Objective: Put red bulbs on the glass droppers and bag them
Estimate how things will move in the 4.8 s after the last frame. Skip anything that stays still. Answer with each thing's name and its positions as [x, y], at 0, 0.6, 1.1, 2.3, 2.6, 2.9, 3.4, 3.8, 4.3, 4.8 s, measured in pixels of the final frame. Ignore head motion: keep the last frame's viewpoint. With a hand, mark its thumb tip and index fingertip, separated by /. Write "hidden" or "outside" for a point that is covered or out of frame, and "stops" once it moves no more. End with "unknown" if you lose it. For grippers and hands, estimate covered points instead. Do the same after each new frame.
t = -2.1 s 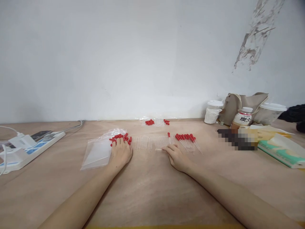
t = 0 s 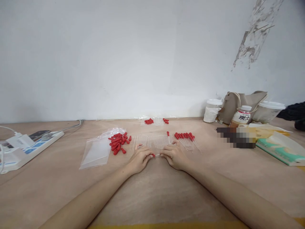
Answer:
red rubber bulb: [152, 156] [151, 155] [149, 153] [184, 136] [182, 136] hidden hidden hidden hidden hidden
clear glass dropper tube: hidden hidden hidden hidden hidden hidden hidden [167, 146] [160, 147] [158, 151]
left hand: [152, 155]/[155, 157] [154, 157]/[155, 157] [153, 155]/[153, 154] [148, 157]/[151, 153] [148, 156]/[151, 154] [149, 156]/[150, 154] [129, 140]/[126, 143] [130, 141]/[128, 141] [151, 151]/[152, 150] [153, 154]/[153, 154]
right hand: [163, 154]/[160, 155] [162, 155]/[161, 158] [163, 153]/[161, 154] [184, 138]/[184, 137] [181, 138]/[182, 138] [173, 138]/[175, 141] [172, 136]/[175, 139] [168, 146]/[170, 148] [164, 149]/[162, 148] [163, 151]/[161, 151]

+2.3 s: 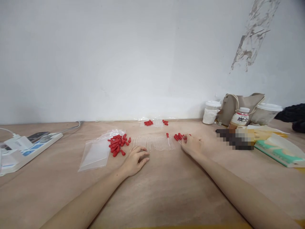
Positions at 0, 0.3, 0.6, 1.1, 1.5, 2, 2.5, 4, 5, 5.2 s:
clear glass dropper tube: hidden hidden hidden hidden [167, 147] [160, 149] [158, 153] [157, 156] [158, 155] [158, 153]
left hand: [148, 159]/[151, 155] [148, 158]/[151, 156] [148, 158]/[150, 156] [129, 142]/[125, 145] [130, 142]/[128, 143] [151, 153]/[152, 152] [153, 155]/[153, 155] stops
right hand: [184, 139]/[184, 139] [180, 140]/[181, 140] [173, 140]/[175, 142] [171, 137]/[174, 141] [167, 147]/[170, 149] [164, 150]/[162, 149] [163, 153]/[160, 153] [161, 155]/[159, 158] [161, 155]/[159, 156] [161, 154]/[159, 155]

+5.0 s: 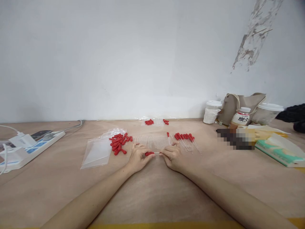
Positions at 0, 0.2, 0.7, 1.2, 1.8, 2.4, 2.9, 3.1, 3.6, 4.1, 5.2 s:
red rubber bulb: [149, 153] [149, 152] [181, 131] [179, 135] hidden hidden hidden hidden hidden hidden hidden
clear glass dropper tube: [158, 153] [158, 152] [184, 136] hidden hidden hidden hidden hidden hidden hidden hidden
red rubber bulb: hidden hidden hidden hidden hidden [150, 149] [149, 149] [149, 150] [150, 152] [151, 156] [150, 157]
clear glass dropper tube: hidden hidden hidden hidden hidden [166, 144] [159, 148] [157, 150] [157, 151] [157, 154] [157, 156]
left hand: [154, 155]/[153, 156] [154, 154]/[153, 155] [149, 156]/[150, 147] [149, 156]/[151, 152] [128, 151]/[128, 150] [149, 149]/[152, 151] [149, 151]/[151, 147] [149, 151]/[152, 150] [151, 153]/[153, 152] [153, 157]/[155, 158] [154, 158]/[155, 157]
right hand: [161, 154]/[160, 155] [161, 153]/[159, 154] [183, 136]/[183, 138] [180, 139]/[181, 140] [173, 137]/[176, 141] [173, 148]/[166, 144] [165, 150]/[161, 149] [164, 150]/[160, 150] [164, 151]/[159, 150] [166, 152]/[157, 153] [159, 155]/[160, 159]

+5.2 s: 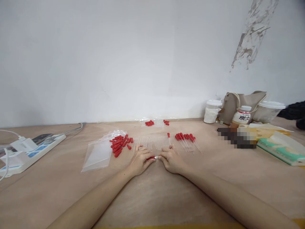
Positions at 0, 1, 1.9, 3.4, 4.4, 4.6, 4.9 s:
red rubber bulb: [151, 158] [186, 135] hidden hidden hidden hidden hidden
clear glass dropper tube: [158, 157] [190, 140] hidden hidden hidden hidden hidden
clear glass dropper tube: hidden hidden hidden [169, 145] [159, 151] stops
left hand: [155, 159]/[156, 158] [149, 156]/[151, 151] [149, 156]/[150, 156] [133, 143]/[135, 144] [153, 154]/[154, 153] [153, 154]/[155, 152] [154, 154]/[156, 155]
right hand: [160, 156]/[161, 160] [187, 137]/[187, 140] [173, 139]/[175, 141] [172, 148]/[169, 147] [164, 152]/[161, 152] [164, 153]/[161, 153] [164, 153]/[161, 155]

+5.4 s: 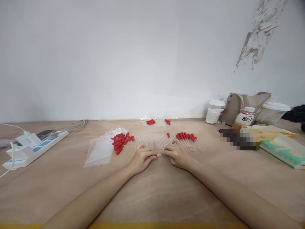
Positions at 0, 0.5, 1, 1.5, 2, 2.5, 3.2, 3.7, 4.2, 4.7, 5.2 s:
red rubber bulb: [155, 155] [153, 156] [154, 154] [175, 131] [175, 132] [175, 134] [172, 135] stops
clear glass dropper tube: [160, 155] [159, 156] [159, 154] [179, 137] [179, 136] [177, 139] hidden hidden hidden hidden hidden
clear glass dropper tube: hidden hidden hidden hidden hidden hidden hidden hidden [168, 142] [162, 149] [159, 153]
left hand: [156, 156]/[158, 158] [157, 158]/[156, 158] [156, 156]/[157, 156] [145, 149]/[146, 142] [146, 151]/[147, 146] [146, 150]/[147, 147] [128, 138]/[127, 139] [133, 138]/[133, 139] [143, 155]/[146, 155] [151, 156]/[150, 158] [149, 155]/[150, 154]
right hand: [168, 153]/[161, 154] [163, 155]/[162, 158] [161, 155]/[162, 158] [178, 136]/[181, 142] [178, 136]/[179, 141] [177, 137]/[180, 142] [176, 140]/[178, 143] [175, 140]/[177, 144] [169, 142]/[166, 141] [168, 151]/[165, 152] [166, 154]/[163, 156]

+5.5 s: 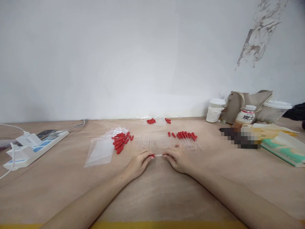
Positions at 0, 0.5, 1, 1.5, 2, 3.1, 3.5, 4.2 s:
red rubber bulb: [152, 156] [153, 159] [152, 161] [149, 157] [153, 151] [175, 135] hidden hidden
left hand: [152, 156]/[155, 156] [154, 159]/[155, 162] [154, 161]/[154, 163] [152, 161]/[152, 159] [151, 162]/[152, 151] [150, 160]/[151, 158] [149, 161]/[151, 159] [133, 136]/[131, 138]
right hand: [166, 155]/[163, 157] [165, 156]/[163, 159] [163, 160]/[163, 163] [160, 157]/[161, 164] [166, 154]/[166, 156] [175, 138]/[177, 141] [174, 137]/[176, 141] [176, 146]/[175, 147]

